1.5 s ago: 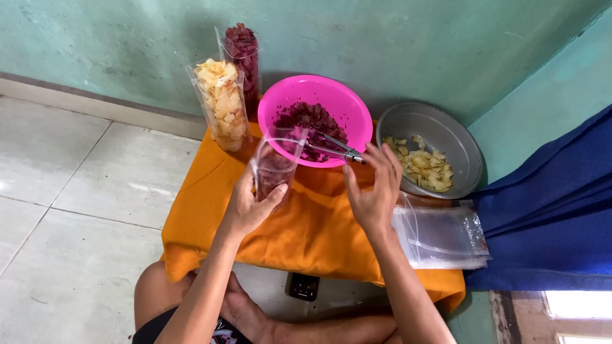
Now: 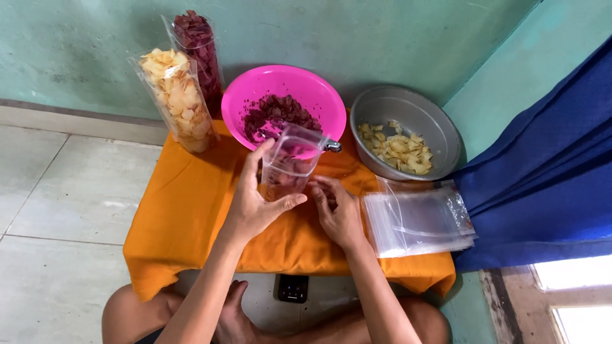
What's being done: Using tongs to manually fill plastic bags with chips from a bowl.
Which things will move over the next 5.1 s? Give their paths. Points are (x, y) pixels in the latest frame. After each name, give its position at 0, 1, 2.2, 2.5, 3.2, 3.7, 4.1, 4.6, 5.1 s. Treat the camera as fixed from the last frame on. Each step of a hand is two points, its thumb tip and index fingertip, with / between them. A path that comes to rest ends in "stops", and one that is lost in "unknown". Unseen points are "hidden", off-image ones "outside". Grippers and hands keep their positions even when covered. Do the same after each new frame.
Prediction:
clear plastic bag partly filled with purple chips: (289, 165) (297, 159) (302, 171) (315, 165) (281, 162) (277, 179) (307, 165) (297, 161) (284, 163)
left hand: (308, 200)/(276, 141) (315, 193)/(275, 133) (294, 227)/(277, 181) (275, 197)/(269, 172) (302, 183)/(269, 143) (261, 191)/(265, 162) (251, 188)/(261, 162) (298, 190)/(269, 144) (298, 198)/(272, 162)
right hand: (314, 188)/(313, 178) (321, 188)/(315, 177) (278, 211)/(300, 178) (293, 198)/(314, 175) (278, 223)/(297, 176) (286, 220)/(297, 174) (283, 203)/(303, 181) (286, 208)/(297, 188) (296, 195)/(295, 190)

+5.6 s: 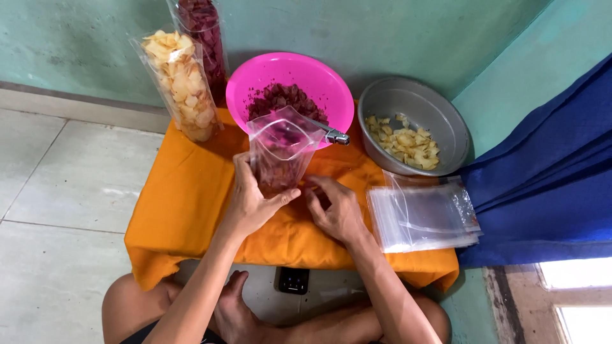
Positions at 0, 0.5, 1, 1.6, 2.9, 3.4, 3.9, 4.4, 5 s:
clear plastic bag partly filled with purple chips: (281, 153) (247, 145) (230, 148) (241, 157) (237, 136) (239, 128) (239, 128) (238, 124) (248, 123)
metal tongs: (318, 130) (318, 130) (318, 130) (326, 114) (351, 101) (346, 80) (336, 79) (322, 89) (335, 57)
pink plastic bowl: (290, 100) (288, 105) (304, 128) (304, 104) stops
left hand: (302, 194)/(264, 157) (282, 171)/(251, 145) (256, 166)/(229, 145) (261, 175)/(240, 154) (245, 157)/(223, 127) (258, 160)/(221, 121) (258, 152)/(218, 120) (251, 149)/(207, 113) (259, 151)/(223, 110)
right hand: (308, 190)/(306, 180) (309, 162)/(309, 139) (327, 196)/(320, 173) (340, 134)/(345, 117) (351, 96)/(365, 99) (355, 79)/(368, 75) (345, 78)/(359, 73) (332, 88)/(344, 82) (379, 60)/(381, 63)

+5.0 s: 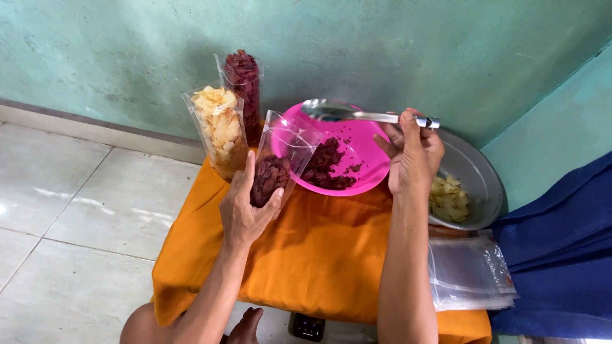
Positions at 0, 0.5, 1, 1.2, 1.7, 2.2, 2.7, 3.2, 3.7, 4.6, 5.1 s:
clear plastic bag partly filled with purple chips: (277, 164) (275, 166) (278, 167) (275, 164) (276, 166) (280, 173) (280, 179) (313, 187) (362, 212) (362, 217) (359, 220)
metal tongs: (368, 116) (376, 136) (367, 124) (377, 125) (349, 138) (366, 125) (354, 166) (368, 184) stops
left hand: (285, 192)/(255, 151) (281, 191)/(252, 151) (283, 191)/(254, 151) (280, 191)/(252, 151) (281, 191)/(253, 153) (284, 199)/(254, 158) (287, 213)/(270, 184) (342, 223)/(315, 195) (372, 248)/(343, 203) (341, 233)/(342, 213) (334, 227)/(332, 227)
right hand: (410, 112)/(412, 115) (385, 131)/(397, 130) (409, 120)/(410, 132) (404, 122)/(412, 126) (357, 133)/(368, 131) (408, 109)/(409, 118) (354, 163)/(373, 156) (346, 226)/(346, 211) (341, 258)/(352, 230) (342, 263)/(352, 227) (375, 232)/(373, 232)

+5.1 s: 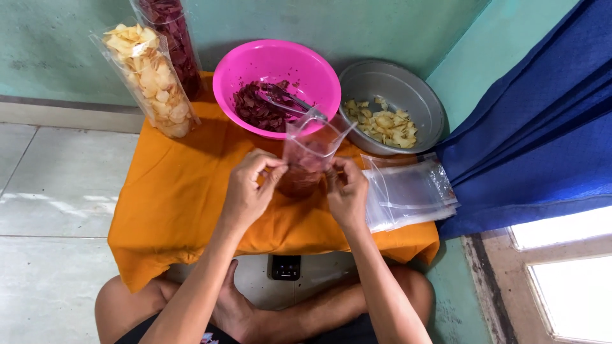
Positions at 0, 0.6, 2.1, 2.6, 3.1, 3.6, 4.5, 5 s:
clear plastic bag partly filled with purple chips: (310, 155) (295, 148) (295, 139) (299, 133) (301, 134) (305, 139) (229, 133) (213, 129)
metal tongs: (290, 102) (290, 102) (290, 102) (290, 102) (290, 102) (290, 102) (290, 102) (280, 52)
left hand: (287, 166)/(284, 166) (300, 175)/(274, 126) (313, 138)/(293, 115) (331, 148)/(282, 95) (323, 155)/(285, 96) (325, 162)/(293, 103) (242, 139)/(210, 99) (245, 152)/(207, 114)
right hand: (326, 164)/(325, 165) (318, 160)/(316, 163) (313, 175)/(310, 162) (314, 172)/(312, 166) (315, 170)/(315, 172) (320, 167)/(319, 166) (328, 146)/(325, 134) (297, 56)/(313, 32)

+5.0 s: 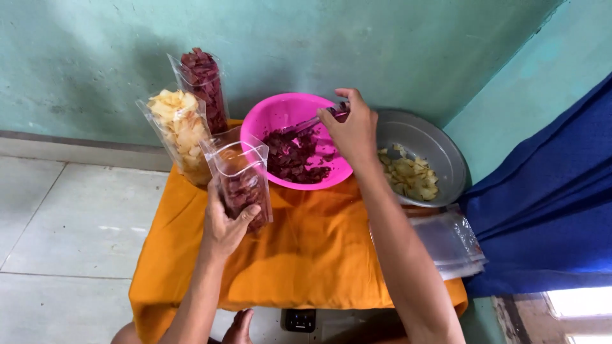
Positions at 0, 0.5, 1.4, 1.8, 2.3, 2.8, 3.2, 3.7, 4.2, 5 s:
clear plastic bag partly filled with purple chips: (240, 182) (238, 185) (253, 183) (251, 182) (249, 185) (250, 184) (251, 183) (245, 181) stops
metal tongs: (314, 121) (334, 110) (337, 94) (332, 89) (329, 128) (336, 116) (328, 98) (324, 131) (341, 122) (332, 135)
left hand: (270, 205)/(235, 166) (235, 194)/(221, 163) (242, 197)/(229, 161) (252, 201)/(229, 161) (250, 199)/(227, 165) (252, 200)/(227, 164) (252, 198)/(228, 162) stops
right hand: (322, 113)/(337, 92) (343, 97)/(358, 103) (373, 74)/(375, 87) (368, 64)/(375, 68) (339, 113)/(349, 121) (362, 101)/(373, 110) (361, 73)/(369, 81) (330, 118)/(342, 123) (366, 107)/(375, 114) (342, 124)/(353, 124)

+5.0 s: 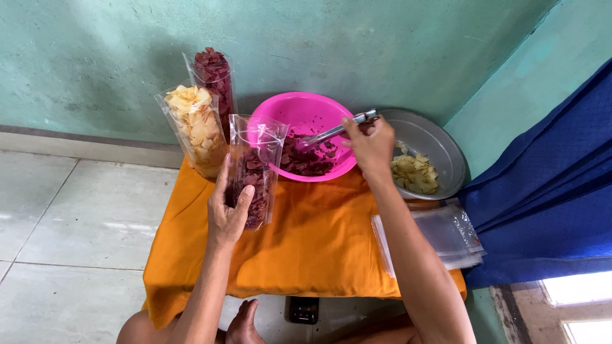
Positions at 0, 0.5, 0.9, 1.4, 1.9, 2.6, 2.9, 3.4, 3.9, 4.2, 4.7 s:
clear plastic bag partly filled with purple chips: (254, 172) (259, 173) (258, 175) (263, 174) (253, 172) (258, 173) (260, 173) (260, 173) (260, 189) (281, 182) (288, 187)
metal tongs: (337, 130) (335, 102) (346, 135) (357, 100) (342, 132) (333, 140) (351, 117) (341, 121) (328, 169) stops
left hand: (256, 188)/(233, 155) (261, 191)/(239, 156) (259, 189)/(236, 155) (262, 192)/(239, 157) (255, 187)/(232, 155) (260, 189)/(236, 155) (260, 190)/(236, 155) (263, 194)/(238, 158) (287, 212)/(262, 170) (307, 214)/(267, 170) (328, 221)/(281, 171)
right hand: (346, 121)/(356, 122) (370, 81)/(375, 86) (356, 125)/(370, 121) (390, 85)/(393, 92) (352, 120)/(365, 119) (339, 130)/(350, 129) (381, 104)/(386, 108) (366, 107)/(376, 110) (328, 176)/(350, 164) (330, 208)/(337, 199) (326, 215)/(323, 207)

